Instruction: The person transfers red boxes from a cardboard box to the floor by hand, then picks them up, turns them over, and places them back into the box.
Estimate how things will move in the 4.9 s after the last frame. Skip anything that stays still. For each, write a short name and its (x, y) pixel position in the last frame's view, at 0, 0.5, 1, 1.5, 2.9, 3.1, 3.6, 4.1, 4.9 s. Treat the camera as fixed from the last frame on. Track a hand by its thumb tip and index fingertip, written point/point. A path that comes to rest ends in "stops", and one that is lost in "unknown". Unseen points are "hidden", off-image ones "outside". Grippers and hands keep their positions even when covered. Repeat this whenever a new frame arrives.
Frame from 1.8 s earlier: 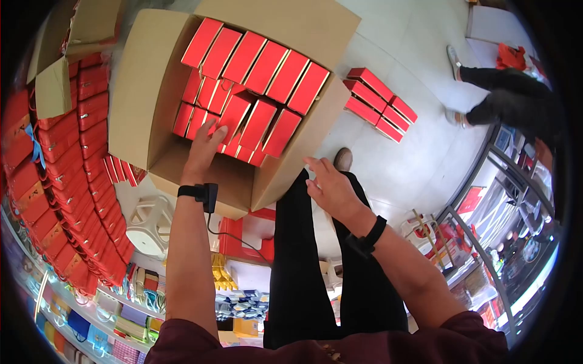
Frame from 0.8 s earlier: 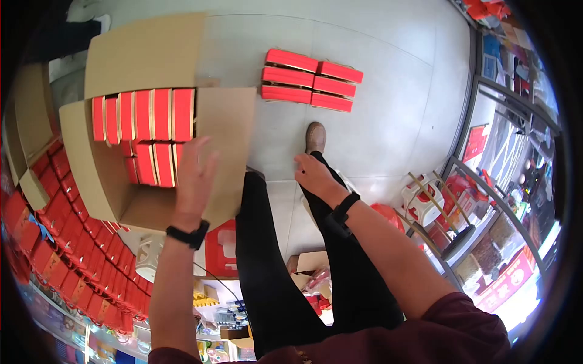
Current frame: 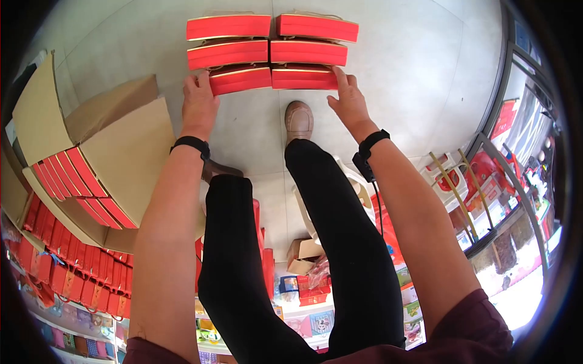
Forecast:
red gift box with gold trim: (240, 80) (246, 99) (99, 288) (80, 253) hidden hidden (79, 215) stops
red gift box with gold trim: (304, 78) (321, 102) (134, 228) (66, 278) (60, 270) (61, 269) (62, 282) (76, 211) (74, 216)
left hand: (213, 95)/(206, 73) (236, 127)/(219, 116) (114, 308)/(104, 279) (86, 259)/(90, 253) (81, 285)/(91, 263) (80, 284)/(86, 268) (76, 277)/(75, 268) (83, 213)/(89, 208) (88, 243)/(95, 235)
right hand: (332, 98)/(335, 66) (347, 121)/(353, 98) (233, 273)/(252, 212) (87, 303)/(75, 279) (60, 271)/(70, 252) (72, 274)/(64, 250) (87, 288)/(72, 286) (77, 271)/(63, 253) unknown

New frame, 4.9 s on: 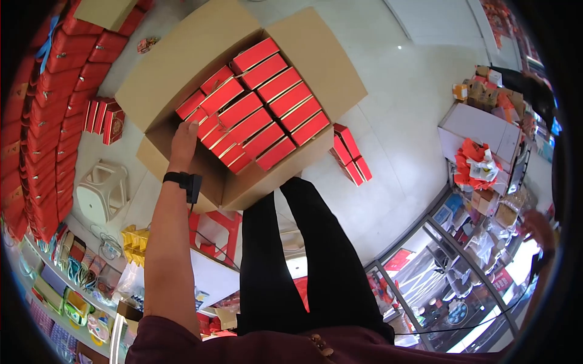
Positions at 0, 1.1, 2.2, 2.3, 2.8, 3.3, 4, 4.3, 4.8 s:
red gift box with gold trim: (221, 96) hidden (228, 91) (225, 93) (205, 82) (237, 44) (249, 45) stops
left hand: (194, 121)/(192, 123) (270, 51)/(256, 55) (229, 78)/(212, 64) (224, 101)/(209, 83) (202, 97)/(189, 80) (232, 57)/(220, 36) (248, 50)/(226, 44) (238, 49)/(229, 60) (235, 51)/(226, 55)
right hand: (528, 217)/(524, 215) (321, 129)/(324, 126) (266, 66)/(256, 51) (264, 67)/(255, 53) (265, 67)/(256, 52) (267, 67)/(257, 51) (272, 70)/(262, 55) (274, 74)/(263, 58) (296, 98)/(291, 85)

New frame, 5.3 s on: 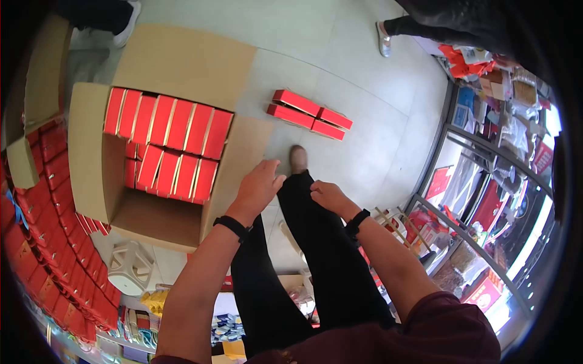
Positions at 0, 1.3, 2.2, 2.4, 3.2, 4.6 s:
red gift box with gold trim: (291, 116) (316, 143) (118, 185) (132, 168) (137, 162) hidden
left hand: (282, 178)/(276, 164) (310, 153)/(297, 144) (108, 195)/(119, 194) (120, 175)/(132, 178) (134, 164)/(137, 160) (297, 100)/(304, 85)
right hand: (313, 193)/(312, 188) (352, 156)/(350, 149) (241, 201)/(239, 189) (237, 203)/(238, 192) (231, 186)/(237, 165) (353, 145)/(355, 138)

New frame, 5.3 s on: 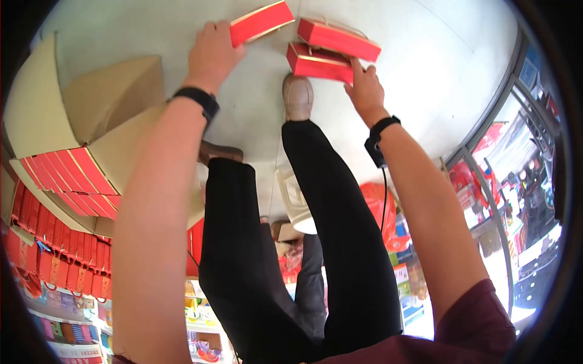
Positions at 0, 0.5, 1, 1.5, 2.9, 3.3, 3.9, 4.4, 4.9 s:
red gift box with gold trim: (322, 64) (337, 102) (117, 222) (77, 263) (52, 231) (56, 202) (55, 207) (61, 188) (62, 188)
red gift box with gold trim: (261, 23) (256, 61) (60, 253) (68, 223) hidden hidden (72, 193) stops
left hand: (241, 44)/(227, 29) (219, 119)/(197, 91) (69, 289)/(67, 272) (67, 241)/(70, 236) (69, 195)/(72, 185) (71, 197)/(71, 196) (61, 236)/(72, 206) (64, 208)/(73, 190) (65, 212)/(74, 191)
right hand: (348, 86)/(353, 58) (347, 122)/(355, 95) (147, 320)/(116, 255) (80, 307)/(67, 276) (35, 247)/(45, 237) (36, 237)/(48, 228) (41, 221)/(47, 205) (50, 204)/(50, 188) (46, 188)/(50, 173)

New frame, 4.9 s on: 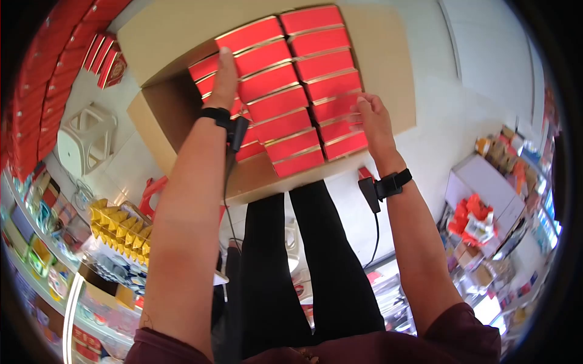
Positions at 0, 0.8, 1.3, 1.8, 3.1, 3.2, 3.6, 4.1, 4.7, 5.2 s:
red gift box with gold trim: (365, 173) (365, 173) (368, 181) (397, 202) (217, 187) (215, 183) (228, 174) (212, 153) (204, 148) (208, 142)
left hand: (223, 47)/(226, 52) (312, 238)/(310, 236) (309, 222)/(306, 222) (329, 242)/(327, 234) (204, 197)/(237, 183) (209, 184)/(235, 174) (219, 181)/(234, 181) (218, 162)/(204, 163) (221, 158)/(201, 164) (225, 153)/(205, 159)
right hand: (360, 97)/(357, 96) (377, 196)/(388, 188) (367, 190)/(376, 186) (401, 205)/(405, 199) (237, 205)/(223, 179) (236, 199)/(222, 180) (234, 210)/(224, 192) (269, 205)/(269, 193) (277, 202)/(278, 188) (281, 200)/(282, 188)

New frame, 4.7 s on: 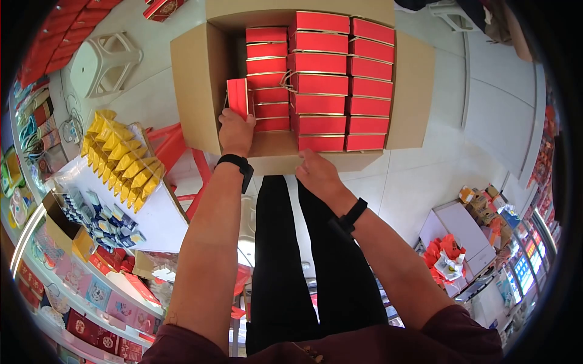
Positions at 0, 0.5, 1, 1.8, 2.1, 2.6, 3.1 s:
red gift box with gold trim: (239, 100) (239, 100) (238, 100) (243, 124) (240, 127) (245, 121) (258, 107)
left hand: (252, 115)/(229, 115) (251, 115)/(229, 115) (251, 113)/(232, 114) (246, 102)/(240, 97) (246, 100)/(240, 100) (249, 100)/(245, 100) (250, 92)/(248, 79)
right hand: (299, 169)/(302, 157) (302, 168)/(305, 158) (301, 167)/(304, 159) (304, 163)/(305, 154) (307, 164)/(308, 154) (308, 163)/(310, 154) (332, 157)/(334, 151)

